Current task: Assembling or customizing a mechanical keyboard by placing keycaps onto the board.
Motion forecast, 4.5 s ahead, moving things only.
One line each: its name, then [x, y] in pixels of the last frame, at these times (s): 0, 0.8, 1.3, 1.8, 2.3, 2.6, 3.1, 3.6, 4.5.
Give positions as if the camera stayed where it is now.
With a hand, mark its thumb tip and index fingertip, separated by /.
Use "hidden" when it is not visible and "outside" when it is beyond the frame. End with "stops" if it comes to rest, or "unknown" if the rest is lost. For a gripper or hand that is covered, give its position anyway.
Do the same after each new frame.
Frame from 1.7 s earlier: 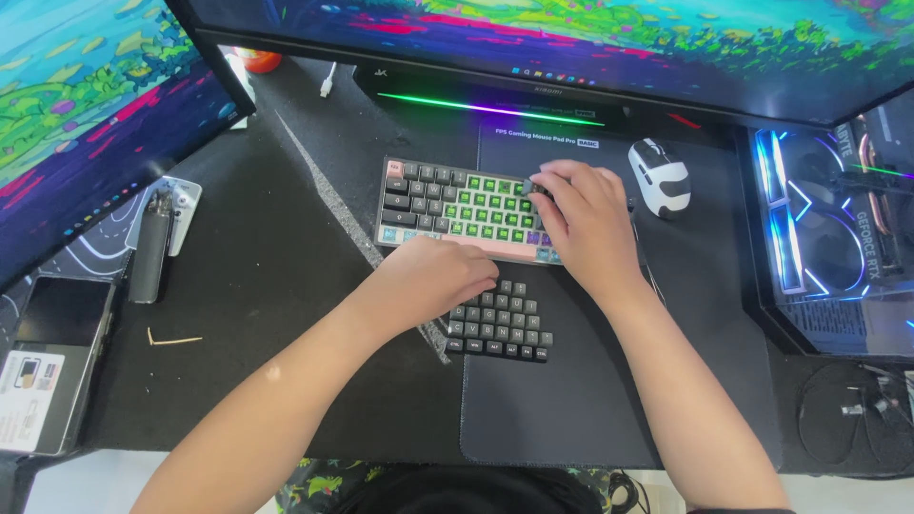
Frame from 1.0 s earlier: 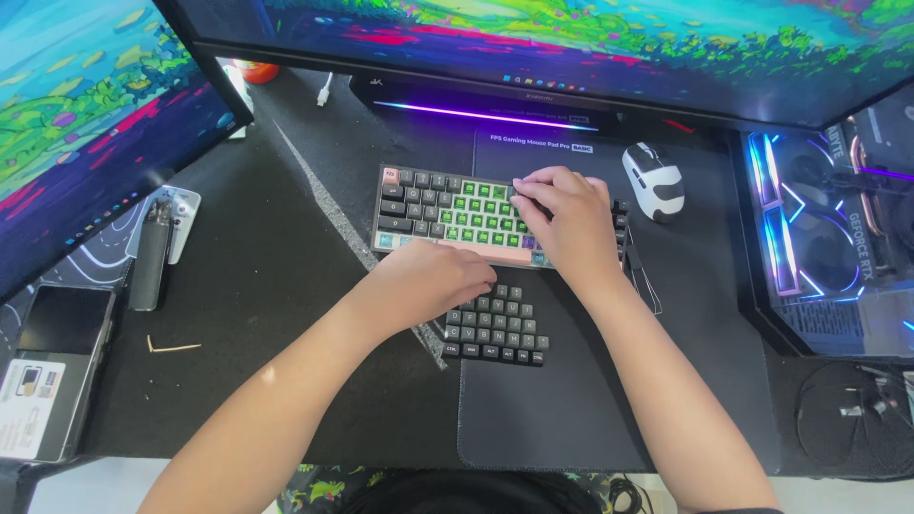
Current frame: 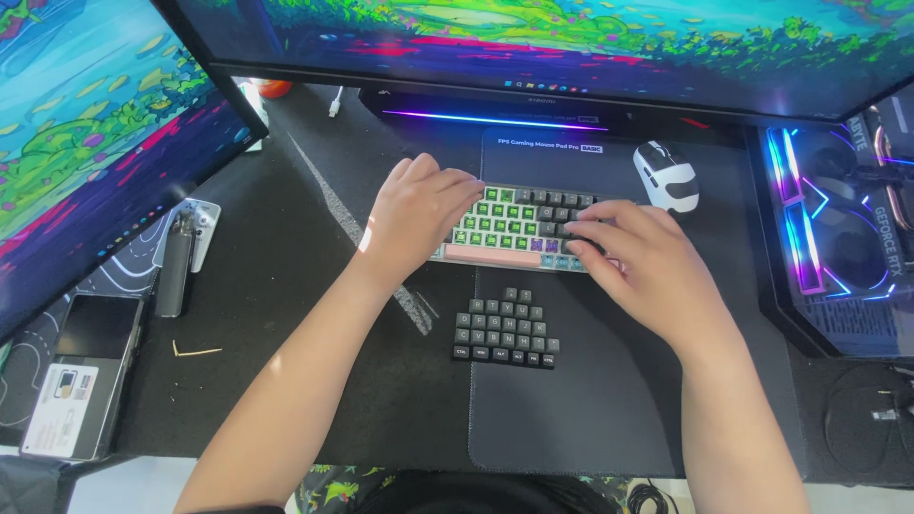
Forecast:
dark grey keycap: [526, 296] [526, 296] [527, 288] [519, 194] [504, 191] stops
dark grey keycap: [510, 293] [510, 293] [509, 294] [511, 291] [501, 237] [475, 197] [496, 189] stops
left hand: [476, 197]/[475, 191] [466, 238]/[474, 229] [501, 300]/[502, 301] [507, 286]/[505, 284] [494, 245]/[502, 232] [468, 208]/[473, 192] [488, 194]/[494, 186] [491, 201]/[492, 196] [462, 306]/[463, 307]
right hand: [572, 245]/[570, 227] [536, 287]/[524, 279] [537, 289]/[526, 284] [525, 209]/[524, 190] [507, 199]/[507, 185] [508, 201]/[505, 186] [594, 199]/[593, 179] [571, 266]/[561, 260] [565, 327]/[568, 325]

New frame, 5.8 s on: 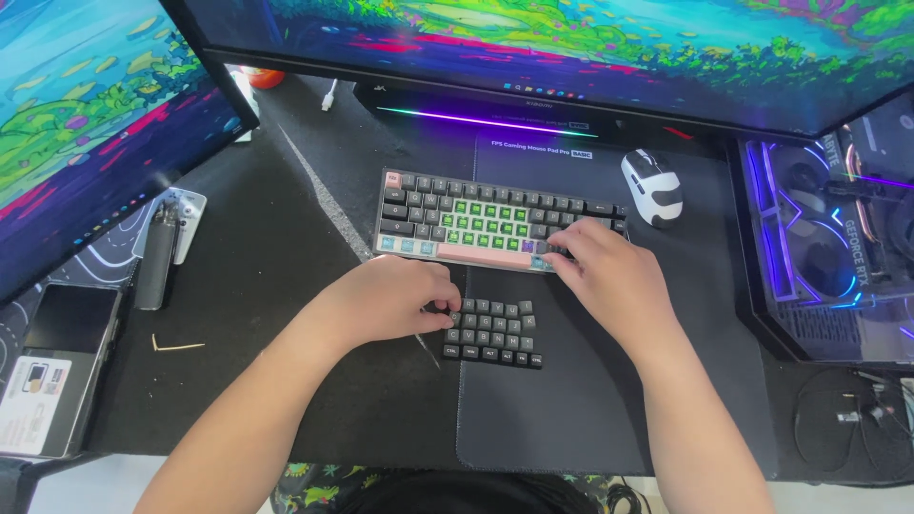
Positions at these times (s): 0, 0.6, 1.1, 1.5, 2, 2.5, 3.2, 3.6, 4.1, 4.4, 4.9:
dark grey keycap: [454, 317] [452, 285] [451, 295] [451, 293] [457, 290] [501, 256] [446, 219] [438, 214] [443, 217] hidden hidden
left hand: [447, 321]/[448, 316] [444, 290]/[438, 287] [443, 302]/[442, 296] [443, 300]/[443, 292] [449, 297]/[450, 285] [495, 264]/[494, 254] [446, 228]/[448, 213] [438, 221]/[441, 206] [436, 232]/[435, 224] [445, 243]/[433, 235] [449, 227]/[440, 228]

